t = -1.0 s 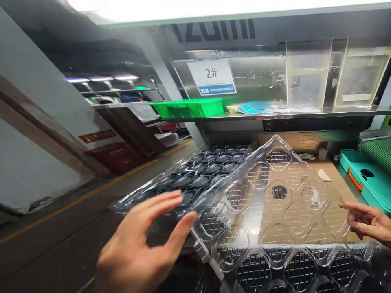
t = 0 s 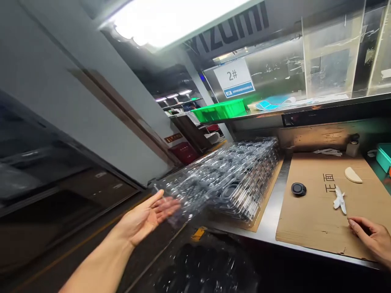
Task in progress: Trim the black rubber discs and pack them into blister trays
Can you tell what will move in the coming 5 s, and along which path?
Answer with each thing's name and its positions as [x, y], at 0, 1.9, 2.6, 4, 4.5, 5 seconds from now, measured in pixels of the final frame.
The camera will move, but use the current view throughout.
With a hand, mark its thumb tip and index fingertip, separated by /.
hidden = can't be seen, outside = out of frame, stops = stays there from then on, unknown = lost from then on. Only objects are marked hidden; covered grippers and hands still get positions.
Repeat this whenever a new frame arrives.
clear plastic blister tray: [205, 179] [233, 162] [241, 152] stops
left hand: [167, 197]/[172, 199] [213, 193]/[217, 184] [271, 257]/[271, 243] [350, 224]/[344, 205] outside outside

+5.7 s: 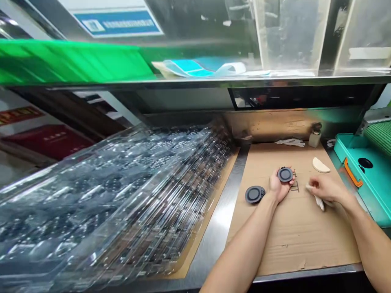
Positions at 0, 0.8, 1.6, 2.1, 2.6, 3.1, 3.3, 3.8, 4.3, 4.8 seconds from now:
black rubber disc: [285, 174] [290, 176] [290, 174] [291, 173] [293, 173] [293, 176] [292, 176] [289, 172] [292, 177] [288, 175]
small white cloth: [318, 196] hidden hidden hidden [291, 176] [289, 176] [288, 176] [287, 175] [303, 171] [308, 166]
left hand: [282, 167]/[290, 166] [288, 169]/[295, 170] [286, 167]/[298, 169] [282, 166]/[292, 164] [288, 168]/[296, 168] [290, 169]/[298, 169] [287, 169]/[295, 168] [286, 169]/[294, 168] [288, 170]/[296, 170] [283, 168]/[293, 167]
right hand: [312, 188]/[313, 189] [294, 178]/[293, 180] unknown

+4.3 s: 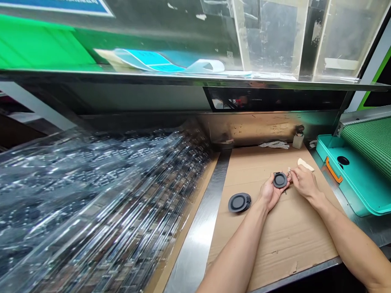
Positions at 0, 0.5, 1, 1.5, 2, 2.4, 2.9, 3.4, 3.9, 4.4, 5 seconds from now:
black rubber disc: [280, 180] [276, 178] [274, 176] [285, 185] [277, 178] [279, 176] [279, 176] [284, 179] [288, 184] [288, 186] [275, 176]
small white cloth: [290, 173] [295, 168] [294, 168] [296, 168] [297, 168] [306, 133] [299, 129] [291, 172] [294, 175] [292, 177] [299, 168]
left hand: [275, 173]/[283, 172] [270, 172]/[280, 170] [265, 171]/[280, 171] [282, 171]/[289, 185] [270, 171]/[282, 172] [272, 168]/[284, 170] [271, 168]/[283, 167] [277, 165]/[290, 175] [285, 168]/[294, 184] [286, 169]/[294, 185] [267, 171]/[283, 171]
right hand: [291, 174]/[288, 175] [295, 169]/[293, 169] [292, 169]/[293, 169] [288, 178]/[286, 179] [297, 169]/[294, 168] [308, 136]/[306, 134] [300, 132]/[299, 132] [287, 172]/[285, 172] [291, 175]/[289, 178] [290, 176]/[290, 180] [297, 168]/[298, 171]

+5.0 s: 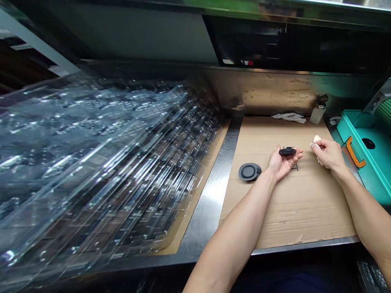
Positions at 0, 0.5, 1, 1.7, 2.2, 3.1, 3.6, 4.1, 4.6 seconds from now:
black rubber disc: [287, 151] [292, 152] [285, 152] [295, 150] [304, 162] [250, 169] hidden hidden hidden
small white cloth: [315, 146] [333, 178] stops
cream half-round sponge: [318, 139] [318, 143] [292, 147] [313, 143] [313, 146] [312, 145] [322, 151] stops
left hand: [279, 145]/[297, 147] [283, 142]/[298, 145] [282, 146]/[291, 144] [301, 154]/[298, 145] [313, 161]/[299, 143] [249, 157]/[249, 167] [263, 174]/[255, 152] [264, 183]/[261, 161] [261, 175]/[256, 155]
right hand: [313, 147]/[313, 150] [314, 145]/[315, 139] [286, 158]/[283, 154] [311, 147]/[310, 144] [311, 149]/[311, 147] [309, 149]/[312, 145] outside/[389, 262] [362, 255]/[358, 251] [345, 265]/[341, 263]

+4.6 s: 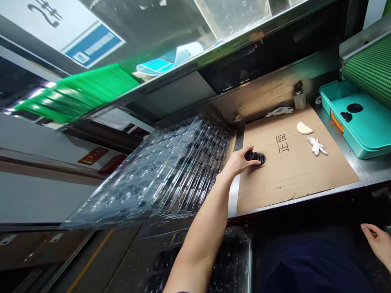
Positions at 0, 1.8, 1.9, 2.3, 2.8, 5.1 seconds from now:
stack of black rubber discs: [255, 157] [290, 217] [291, 215] [292, 214] [289, 207] outside
orange-handled trimming knife: hidden hidden [315, 239] [288, 244] [289, 240] hidden
left hand: [259, 161]/[253, 147] [296, 219]/[297, 212] [292, 207]/[296, 208] [300, 216]/[297, 206] [283, 201]/[289, 200] outside

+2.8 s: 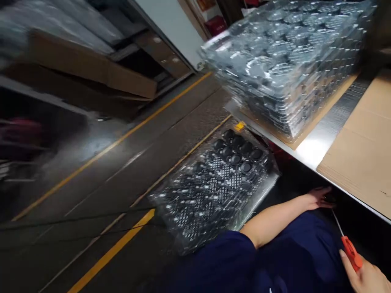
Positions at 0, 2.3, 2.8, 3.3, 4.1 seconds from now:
stack of black rubber discs: [328, 196] [203, 150] [210, 158] hidden hidden
orange-handled trimming knife: [348, 246] hidden hidden hidden outside
left hand: [332, 190]/[331, 190] [211, 152]/[202, 146] [221, 162]/[214, 153] [240, 179]/[231, 165] [342, 222]/[359, 221]
right hand: [342, 253]/[344, 263] [336, 204]/[334, 205] [338, 205]/[336, 205] [339, 206]/[337, 206] outside

